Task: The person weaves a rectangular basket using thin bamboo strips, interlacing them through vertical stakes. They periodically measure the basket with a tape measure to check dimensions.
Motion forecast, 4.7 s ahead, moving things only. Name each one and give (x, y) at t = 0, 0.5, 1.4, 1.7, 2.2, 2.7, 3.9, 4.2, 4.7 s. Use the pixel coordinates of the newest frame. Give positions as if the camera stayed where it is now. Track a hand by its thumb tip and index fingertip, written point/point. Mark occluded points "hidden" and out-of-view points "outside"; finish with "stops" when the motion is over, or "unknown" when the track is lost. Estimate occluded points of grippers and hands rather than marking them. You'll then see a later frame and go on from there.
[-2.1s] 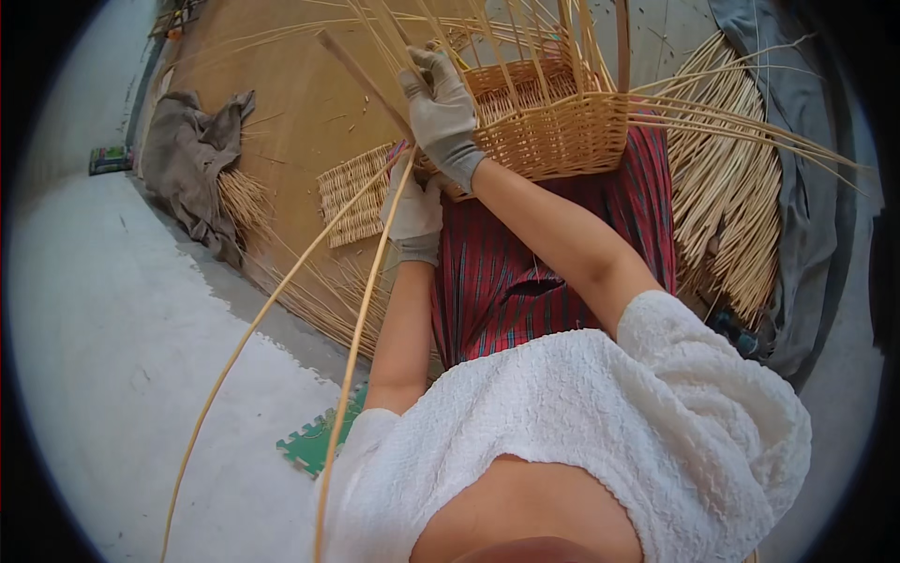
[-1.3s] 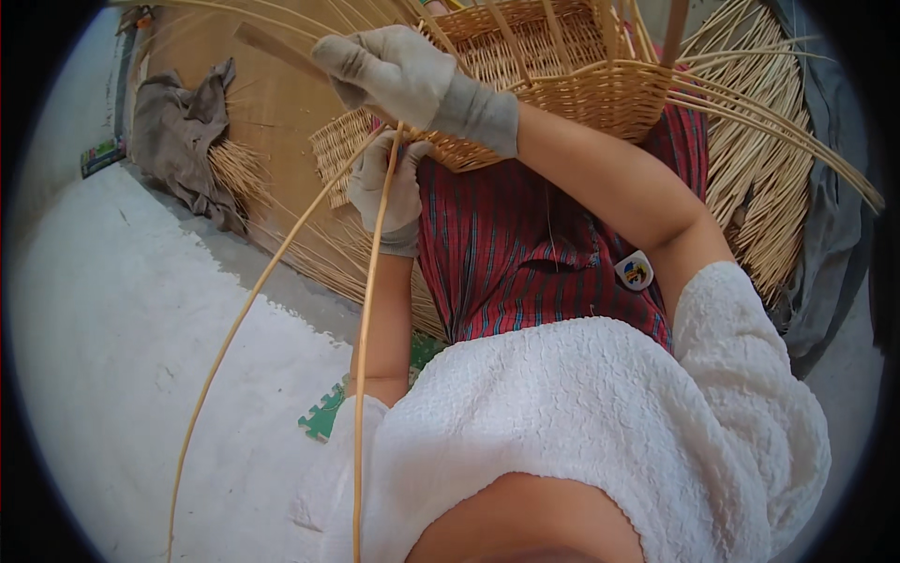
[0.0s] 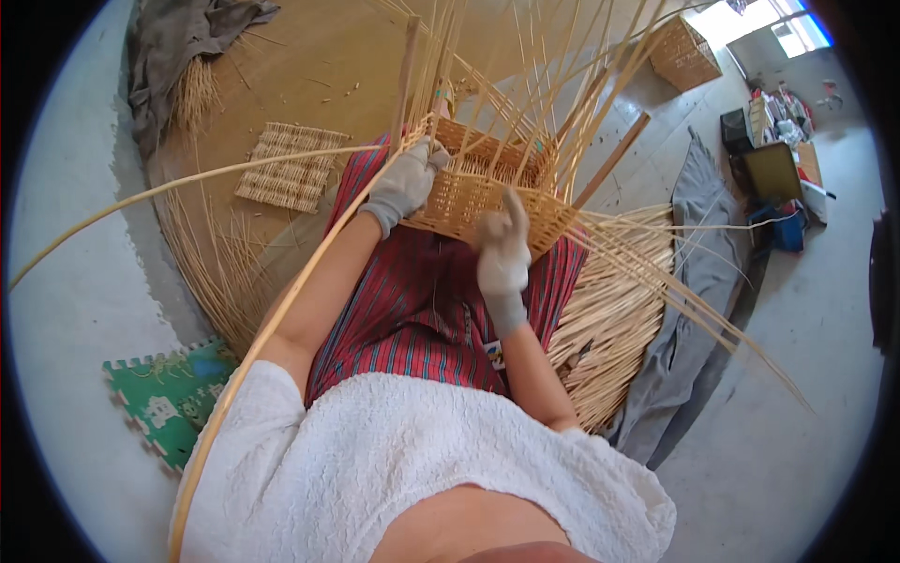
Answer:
left hand: (444, 158)/(443, 158) (445, 153)/(441, 128) (529, 221)/(561, 191) (525, 217)/(553, 197) (362, 207)/(375, 181) (389, 136)/(402, 131) (463, 181)/(458, 167) (479, 164)/(471, 171) (509, 132)/(496, 114)
right hand: (479, 217)/(502, 180) (554, 208)/(548, 202) (624, 200)/(638, 180) (600, 201)/(625, 178) (301, 301)/(286, 278) (524, 181)/(507, 184) (534, 201)/(538, 192) (537, 157)/(554, 130) (593, 215)/(595, 211)

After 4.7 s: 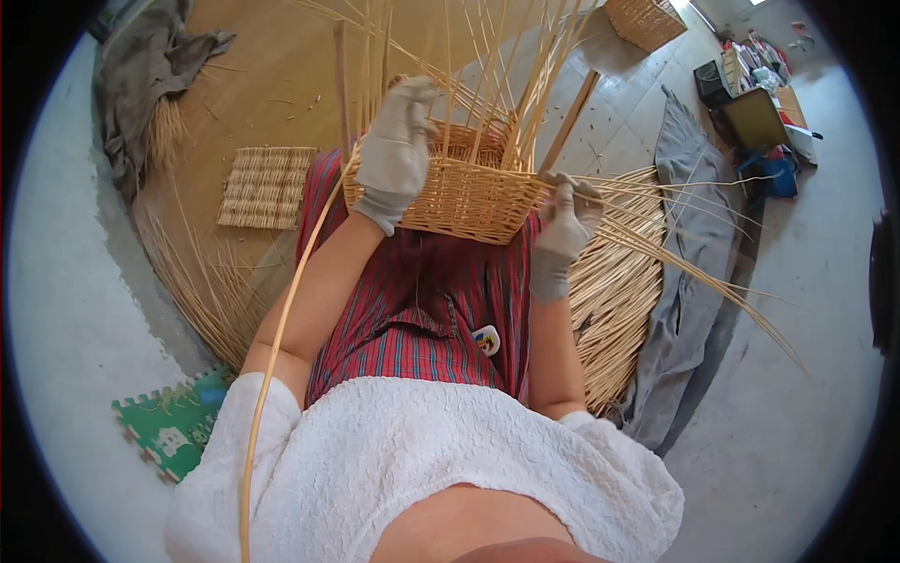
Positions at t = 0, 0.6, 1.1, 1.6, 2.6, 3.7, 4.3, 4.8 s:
small tape measure: (485, 341) (485, 341) (485, 341) (485, 341) (485, 341) (485, 341) (485, 341) (474, 315)
left hand: (454, 115)/(440, 101) (484, 163)/(486, 145) (374, 173)/(359, 155) (407, 148)/(400, 146) (462, 146)/(456, 147) (521, 179)/(515, 156) (526, 100)/(528, 77) (449, 303)/(459, 300)
right hand: (559, 182)/(561, 178) (539, 196)/(548, 175) (376, 157)/(370, 133) (451, 99)/(458, 64) (493, 99)/(504, 53) (623, 195)/(626, 175) (520, 161)/(544, 165) (470, 310)/(478, 282)

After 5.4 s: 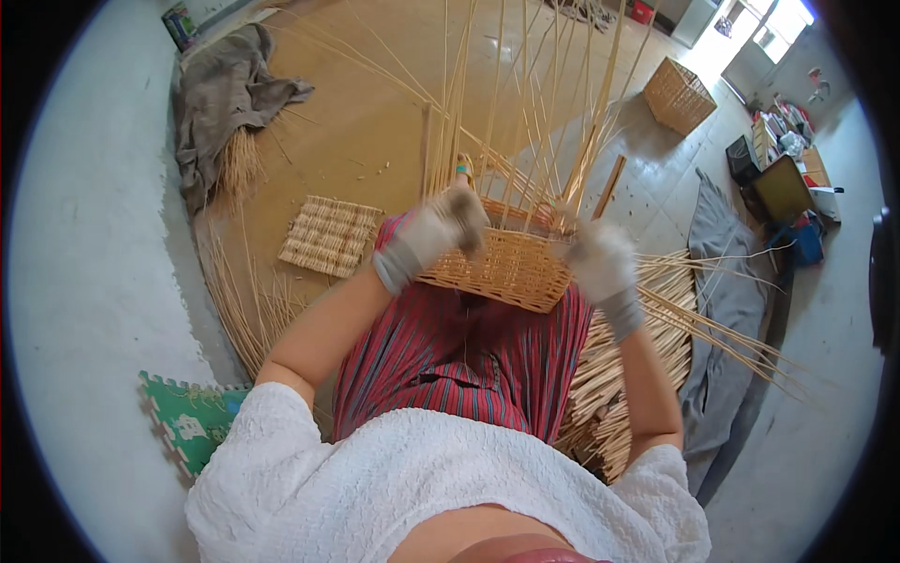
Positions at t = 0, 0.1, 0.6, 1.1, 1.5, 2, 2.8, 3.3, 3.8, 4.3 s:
partly woven rectangular basket: (496, 258) (496, 258) (496, 258) (496, 258) (496, 258) (498, 248) (487, 240) (497, 206) (503, 203) (546, 229)
small tape measure: (579, 251) (637, 195) (667, 174) (665, 176) (664, 181) (624, 243) (559, 344) (610, 183) (613, 171) (624, 229)
left hand: (479, 218)/(476, 214) (424, 126)/(421, 129) (415, 107)/(417, 85) (418, 108)/(427, 98) (417, 107)/(424, 98) (430, 148)/(421, 131) (573, 262)/(590, 211) (426, 186)/(405, 114) (371, 132)/(413, 131) (512, 125)/(515, 146)
right hand: (565, 246)/(578, 217) (617, 194)/(624, 183) (650, 168)/(659, 170) (645, 170)/(656, 171) (647, 175)/(657, 174) (617, 235)/(612, 243) (585, 340)/(574, 330) (610, 151)/(608, 158) (599, 144)/(597, 145) (623, 200)/(622, 211)

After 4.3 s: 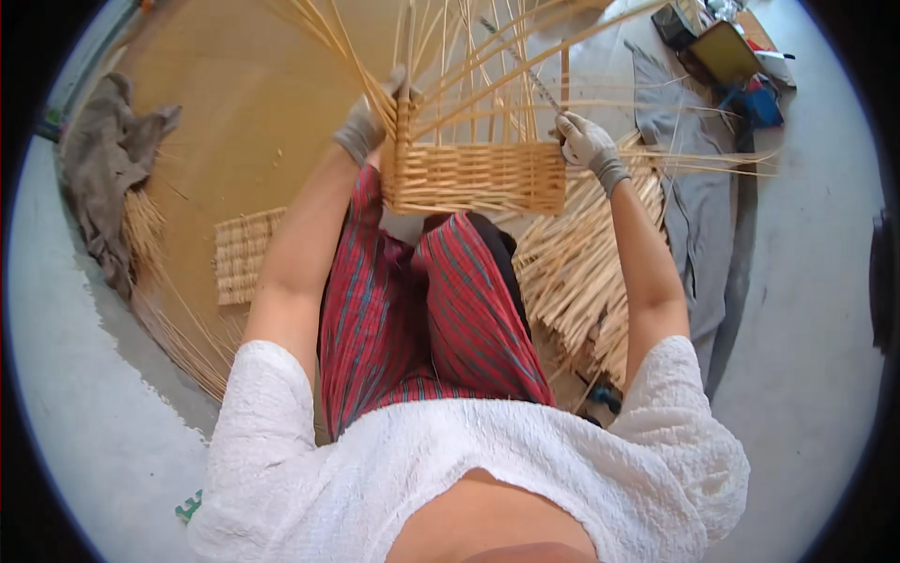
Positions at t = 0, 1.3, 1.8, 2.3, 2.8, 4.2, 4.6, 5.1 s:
partly woven rectangular basket: (475, 169) (424, 139) (419, 217) (427, 211) stops
small tape measure: (570, 145) (587, 100) (527, 250) (445, 340) (592, 262) (614, 89) (631, 102) (580, 97)
left hand: (394, 65)/(406, 88) (255, 65)/(287, 68) (270, 185)/(317, 211) (423, 318)/(425, 314) (271, 313)/(278, 298) (270, 83)/(279, 65) (269, 76)/(281, 59) (263, 80)/(273, 65)
right hand: (561, 112)/(561, 123) (581, 71)/(577, 83) (521, 224)/(523, 223) (438, 320)/(437, 272) (586, 232)/(583, 228) (564, 64)/(575, 74) (586, 74)/(591, 67) (539, 84)/(545, 56)

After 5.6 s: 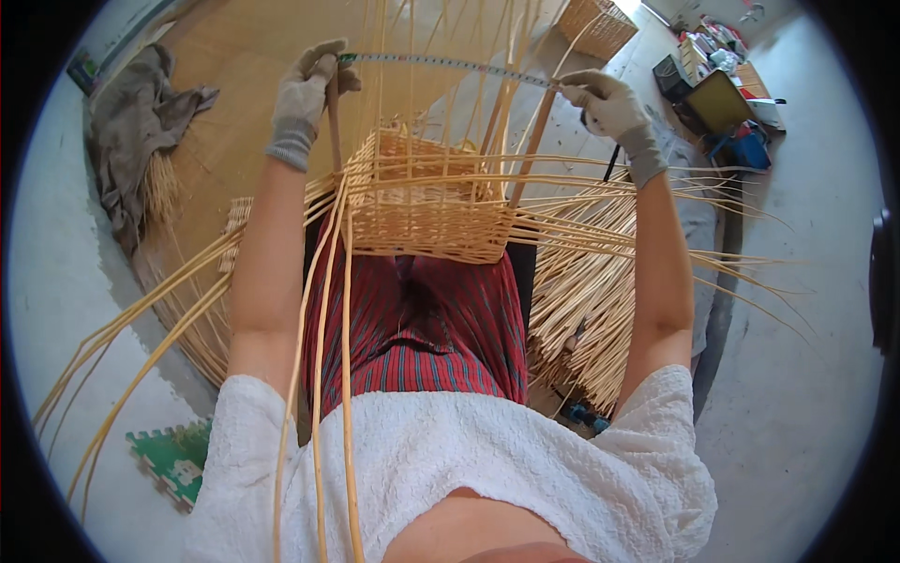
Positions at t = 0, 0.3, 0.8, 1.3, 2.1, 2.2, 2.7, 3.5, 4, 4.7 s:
small tape measure: (582, 101) (581, 103) (534, 248) (487, 359) stops
left hand: (329, 57)/(342, 47) (329, 60)/(339, 48) (347, 265)/(342, 254) (361, 250)/(350, 230) (314, 235)/(312, 234) (321, 248)/(317, 246) (363, 245)/(347, 217) (332, 269)/(325, 248) (405, 213)/(390, 205) (408, 208)/(392, 205)
right hand: (566, 89)/(564, 78) (565, 94)/(568, 92) (455, 360)/(456, 349) (405, 311)/(395, 286) (373, 310)/(365, 297) (336, 339)/(319, 322) (310, 331)/(288, 286) (494, 199)/(502, 196) (491, 206)/(502, 203) (458, 164)/(451, 163)

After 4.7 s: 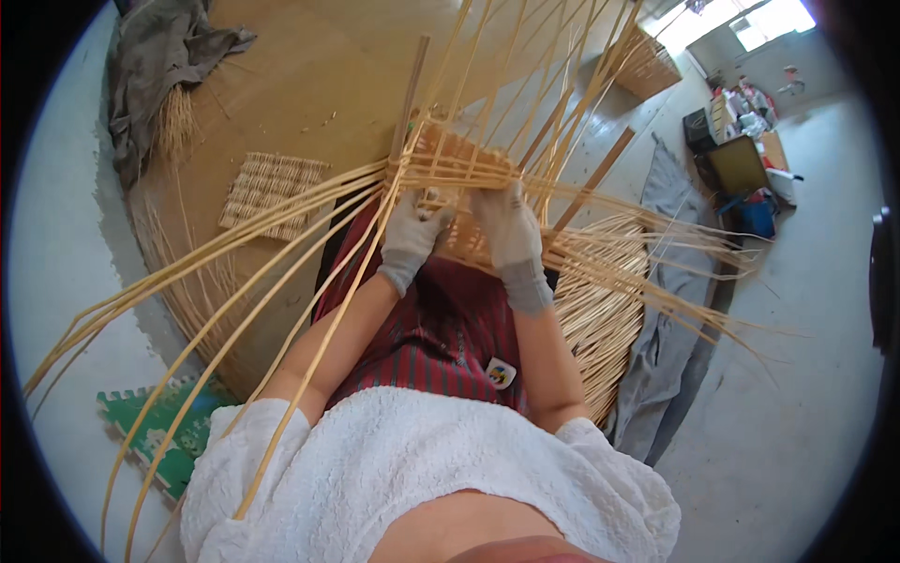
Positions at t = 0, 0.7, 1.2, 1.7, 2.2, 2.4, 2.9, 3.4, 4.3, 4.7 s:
partly woven rectangular basket: (471, 194) (466, 194) (468, 198) (469, 206) (464, 209) (463, 215) (463, 211) (463, 211) (461, 195) (454, 189)
left hand: (452, 208)/(434, 200) (449, 211)/(443, 202) (444, 196)/(438, 196) (479, 204)/(478, 184) (506, 208)/(486, 218) (500, 214)/(486, 213) (360, 241)/(358, 230) (334, 175)/(343, 151) (428, 199)/(402, 168) (418, 196)/(392, 167)
right hand: (521, 181)/(510, 176) (465, 229)/(469, 214) (491, 98)/(505, 53) (588, 223)/(592, 212) (591, 218)/(596, 205) (550, 259)/(542, 253) (452, 259)/(451, 237) (514, 230)/(495, 253) (481, 135)/(474, 119) (483, 62)/(522, 37)

